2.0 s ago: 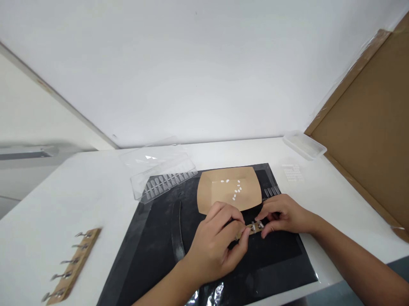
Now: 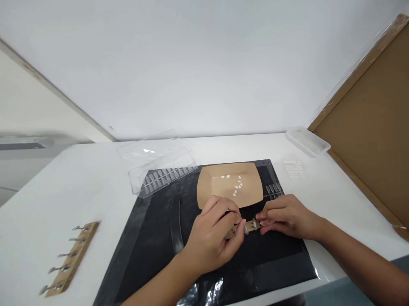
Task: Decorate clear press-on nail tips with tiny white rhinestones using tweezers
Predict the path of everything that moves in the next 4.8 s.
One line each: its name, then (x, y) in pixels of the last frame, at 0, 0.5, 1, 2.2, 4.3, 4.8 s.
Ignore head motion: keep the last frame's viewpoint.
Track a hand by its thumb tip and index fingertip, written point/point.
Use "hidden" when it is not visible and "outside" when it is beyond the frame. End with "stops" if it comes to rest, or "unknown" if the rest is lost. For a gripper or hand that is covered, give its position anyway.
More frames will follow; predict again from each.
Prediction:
left hand: (240, 220)/(242, 227) (240, 220)/(241, 228) (240, 223)/(241, 230) (241, 222)/(244, 221) (239, 215)/(245, 222) (230, 238)/(246, 237)
right hand: (262, 234)/(264, 230) (262, 237)/(262, 226) (263, 235)/(264, 226) (262, 239)/(255, 216) unknown

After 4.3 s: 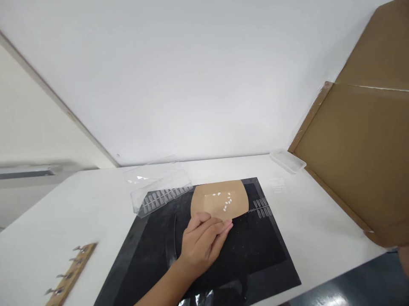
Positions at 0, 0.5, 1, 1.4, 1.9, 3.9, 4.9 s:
left hand: (226, 223)/(231, 227) (218, 238)/(229, 233) (222, 246)/(230, 236) (221, 246)/(233, 232) (220, 243)/(234, 239) (233, 247)/(230, 241) (177, 201)/(183, 193)

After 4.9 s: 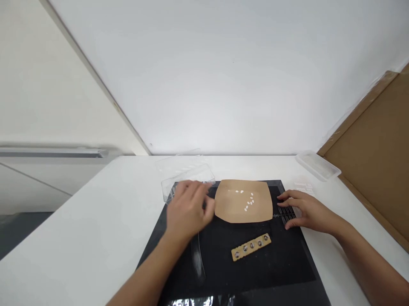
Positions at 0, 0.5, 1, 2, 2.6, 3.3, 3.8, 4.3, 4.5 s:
strip of clear press-on nail tips: (288, 213) (288, 211) (291, 204) (311, 194) (311, 193) (269, 206) (251, 214) (250, 214) (245, 213)
left hand: (205, 195)/(211, 188) (192, 184)/(188, 190) (191, 183)/(188, 182) (191, 184)/(187, 186) (191, 183)/(187, 183) (230, 209)/(231, 198) (250, 227)/(249, 209) (245, 219)/(240, 204) (242, 216)/(232, 201)
right hand: (286, 228)/(278, 206) (283, 214)/(276, 205) (286, 203)/(282, 201) (310, 183)/(309, 178) (306, 182)/(305, 177) (274, 194)/(278, 181) (258, 209)/(270, 190) (264, 210)/(265, 198) (261, 213)/(262, 202)

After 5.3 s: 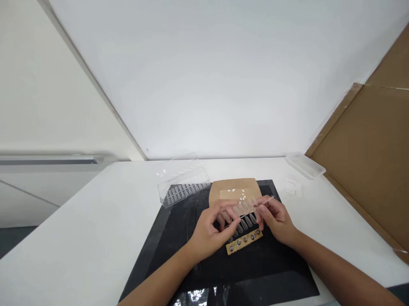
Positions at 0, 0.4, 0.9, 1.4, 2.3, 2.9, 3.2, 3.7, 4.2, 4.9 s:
strip of clear press-on nail tips: (243, 216) (241, 212) (239, 207) (240, 207) (240, 208) stops
left hand: (238, 219)/(235, 204) (239, 216)/(230, 204) (234, 207)/(230, 207) (233, 207)/(231, 208) (233, 207)/(229, 205) (233, 209)/(229, 207) (232, 210)/(229, 207) (232, 213)/(233, 211) (232, 215)/(236, 214) (231, 211)/(232, 208)
right hand: (260, 208)/(254, 207) (258, 202)/(256, 206) (257, 203)/(255, 203) (257, 202)/(255, 202) (255, 226)/(254, 201) (256, 222)/(256, 211) (256, 221)/(256, 211) (257, 221)/(257, 212) (258, 213)/(262, 213) (250, 224)/(256, 207)

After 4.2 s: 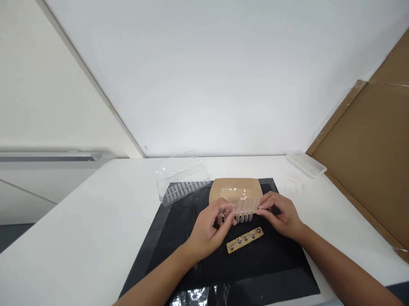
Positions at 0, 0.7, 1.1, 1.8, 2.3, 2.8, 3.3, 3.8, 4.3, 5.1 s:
left hand: (232, 214)/(237, 213) (231, 210)/(232, 207) (232, 212)/(234, 209) (231, 214)/(236, 212) (232, 218)/(238, 213) (233, 218)/(237, 215) (235, 219)/(237, 218) (235, 219)/(236, 217) (231, 214)/(233, 205) (231, 214)/(234, 211)
right hand: (258, 212)/(262, 212) (250, 223)/(256, 206) (252, 218)/(253, 206) (256, 216)/(253, 210) (256, 211)/(255, 210) (258, 211)/(257, 211) (260, 207)/(259, 208) (259, 211)/(258, 210) (261, 206)/(259, 207) (260, 207)/(258, 208)

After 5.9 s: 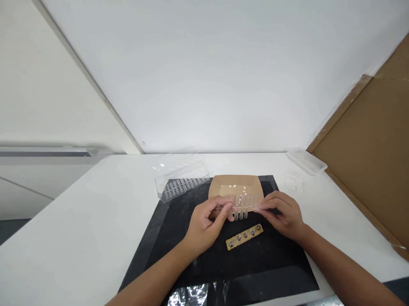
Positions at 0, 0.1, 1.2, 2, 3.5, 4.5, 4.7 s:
strip of clear press-on nail tips: (240, 207) (241, 207) (241, 206) (241, 210) (242, 212) (242, 209) (237, 195)
left hand: (229, 206)/(233, 205) (230, 206)/(234, 206) (230, 208)/(234, 206) (233, 212)/(236, 211) (234, 215)/(238, 213) (230, 212)/(234, 213) (222, 203)/(224, 203)
right hand: (259, 209)/(261, 209) (260, 208)/(261, 208) (260, 204)/(264, 205) (260, 205)/(266, 209) (252, 210)/(261, 213) (260, 211)/(264, 222) (270, 201)/(269, 212)

